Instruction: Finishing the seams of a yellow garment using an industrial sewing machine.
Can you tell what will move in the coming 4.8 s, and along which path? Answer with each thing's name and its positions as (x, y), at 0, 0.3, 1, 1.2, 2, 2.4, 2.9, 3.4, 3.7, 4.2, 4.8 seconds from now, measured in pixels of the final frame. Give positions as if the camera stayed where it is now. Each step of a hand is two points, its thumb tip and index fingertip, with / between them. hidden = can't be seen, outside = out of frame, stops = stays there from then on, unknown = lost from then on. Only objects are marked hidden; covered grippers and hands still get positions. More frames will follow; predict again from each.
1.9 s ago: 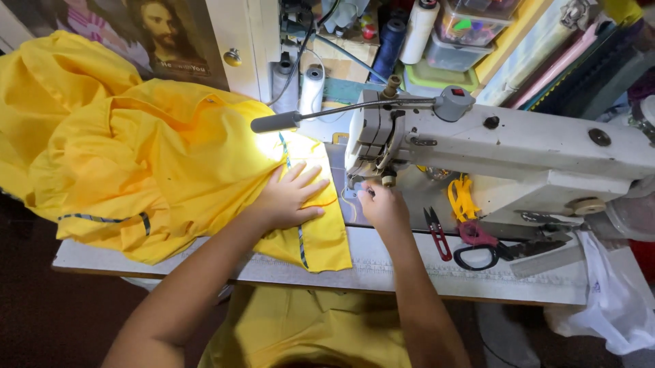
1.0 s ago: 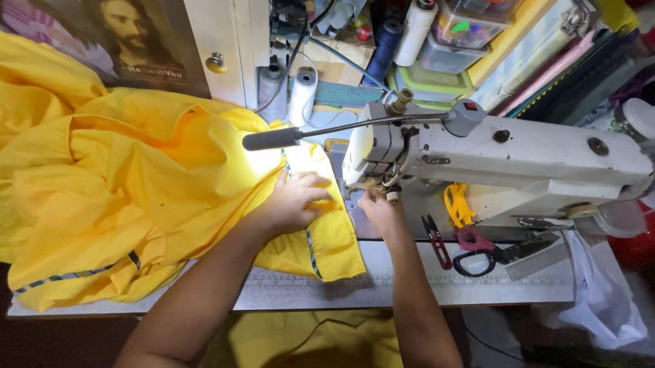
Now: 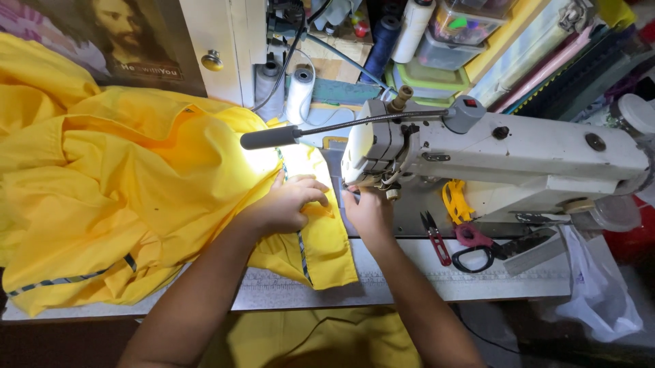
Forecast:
left hand: (296, 218)/(325, 210) (315, 215)/(320, 209) (321, 212)/(318, 210) (320, 211)/(316, 209) (311, 201)/(313, 194) (304, 213)/(300, 210) (309, 215)/(308, 212) (296, 213)/(306, 205) (292, 221)/(305, 208) (292, 218)/(300, 199) (301, 223)/(296, 183)
right hand: (346, 194)/(352, 193) (354, 188)/(356, 201) (398, 210)/(405, 205) (369, 212)/(375, 208) (360, 207)/(359, 203) (338, 208)/(342, 210) (343, 209)/(347, 210) (341, 208)/(347, 209) (343, 211)/(348, 216) (339, 211)/(345, 213) (339, 211)/(344, 211)

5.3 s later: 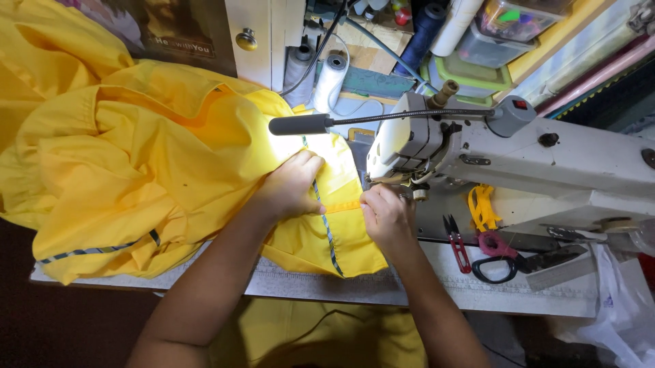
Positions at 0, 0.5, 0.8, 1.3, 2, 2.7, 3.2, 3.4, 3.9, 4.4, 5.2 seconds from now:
yellow garment with striped trim: (174, 159) (178, 163) (180, 164) (164, 159) (149, 167) (157, 170) (157, 166) (161, 161) (163, 159) (173, 157) (172, 161)
left hand: (323, 213)/(323, 167) (323, 205)/(335, 162) (321, 205)/(338, 167) (317, 207)/(320, 166) (317, 202)/(319, 192) (319, 209)/(323, 189) (326, 204)/(329, 161) (326, 204)/(337, 167) (328, 197)/(342, 160) (325, 193)/(338, 157) (329, 195)/(331, 175)
right hand: (362, 204)/(362, 204) (367, 224)/(363, 209) (364, 222)/(362, 207) (364, 226)/(361, 209) (361, 227)/(358, 209) (364, 222)/(362, 206) (365, 223)/(364, 207) (367, 223)/(366, 207) (370, 226)/(367, 209) (369, 221)/(366, 203) (368, 220)/(366, 201)

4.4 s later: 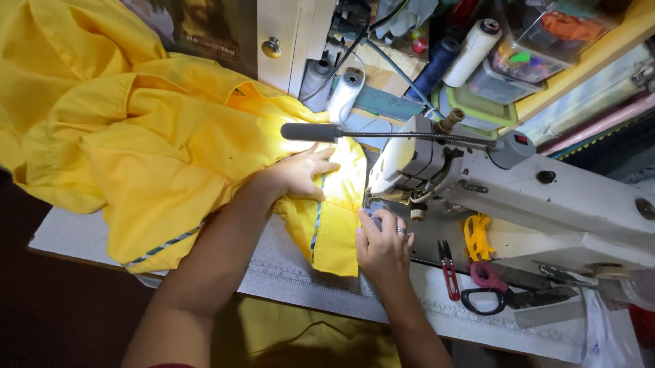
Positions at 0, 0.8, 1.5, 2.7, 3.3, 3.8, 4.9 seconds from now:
yellow garment with striped trim: (182, 143) (181, 147) (181, 146) (176, 145) (176, 147) (177, 146) (203, 153)
left hand: (323, 198)/(340, 166) (326, 200)/(330, 181) (320, 189)/(332, 183) (326, 201)/(327, 168) (328, 201)/(327, 137) (326, 201)/(330, 170) (345, 242)/(348, 212)

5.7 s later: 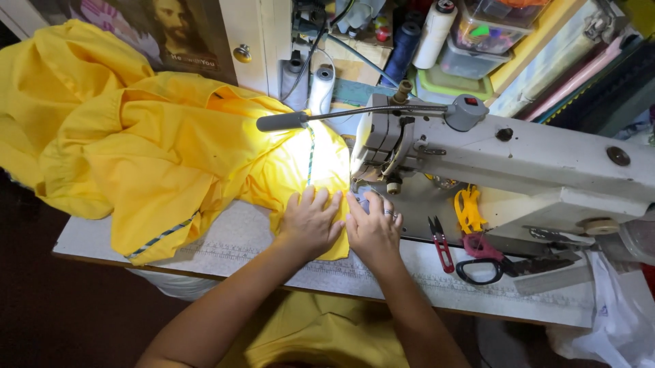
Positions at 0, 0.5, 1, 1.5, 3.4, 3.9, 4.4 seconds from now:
left hand: (344, 221)/(340, 195) (347, 223)/(343, 195) (345, 221)/(345, 193) (349, 215)/(346, 188) (348, 215)/(348, 186) (348, 210)/(346, 181) (347, 208)/(345, 179)
right hand: (351, 217)/(349, 196) (381, 182)/(389, 177) (380, 181)/(391, 175) (376, 191)/(391, 185) unknown

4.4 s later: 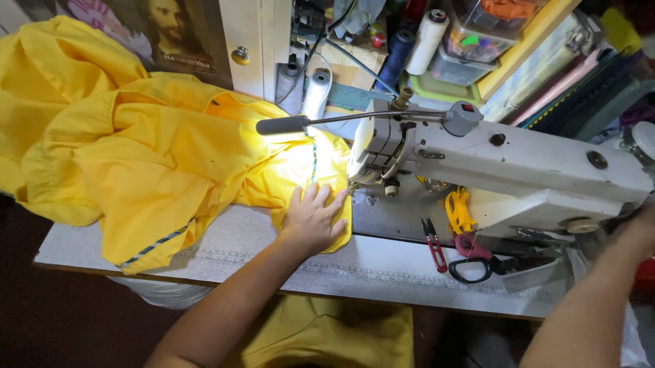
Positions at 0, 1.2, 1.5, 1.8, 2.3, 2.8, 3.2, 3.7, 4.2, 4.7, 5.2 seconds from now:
right hand: outside/(651, 187) (555, 249)/(569, 236) (516, 248)/(534, 231) (511, 248)/(534, 228) (512, 248)/(532, 230) (516, 249)/(516, 242) (519, 250)/(523, 241) (520, 248)/(516, 245) (524, 250)/(526, 241) stops

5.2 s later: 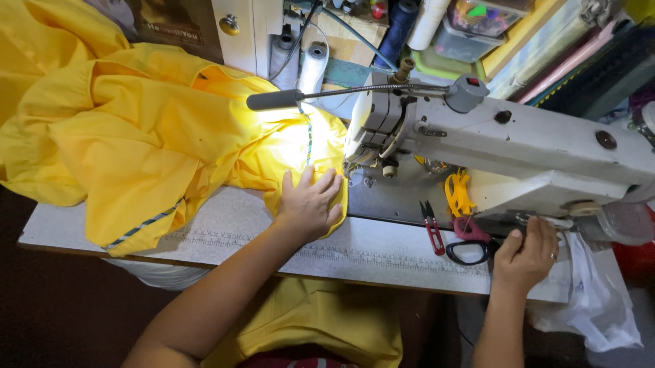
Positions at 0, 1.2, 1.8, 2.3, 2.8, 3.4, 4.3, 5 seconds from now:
yellow garment with striped trim: (157, 129) (144, 137) (150, 140) (153, 136) (144, 151) (143, 148) (152, 138) (158, 136)
red thread snips: (432, 228) (432, 228) (432, 228) (432, 228) (432, 228) (432, 228) hidden (400, 206)
plain yellow fabric piece: (322, 317) (322, 317) (322, 317) (322, 317) (354, 316) (324, 329) (317, 320) (317, 320)
left hand: (341, 204)/(338, 175) (351, 211)/(340, 176) (345, 218)/(337, 182) (343, 238)/(331, 197) (344, 248)/(332, 205) (345, 249)/(331, 205) (329, 209)/(328, 201) (329, 201)/(349, 189)
right hand: (521, 231)/(529, 219) outside/(647, 189) unknown

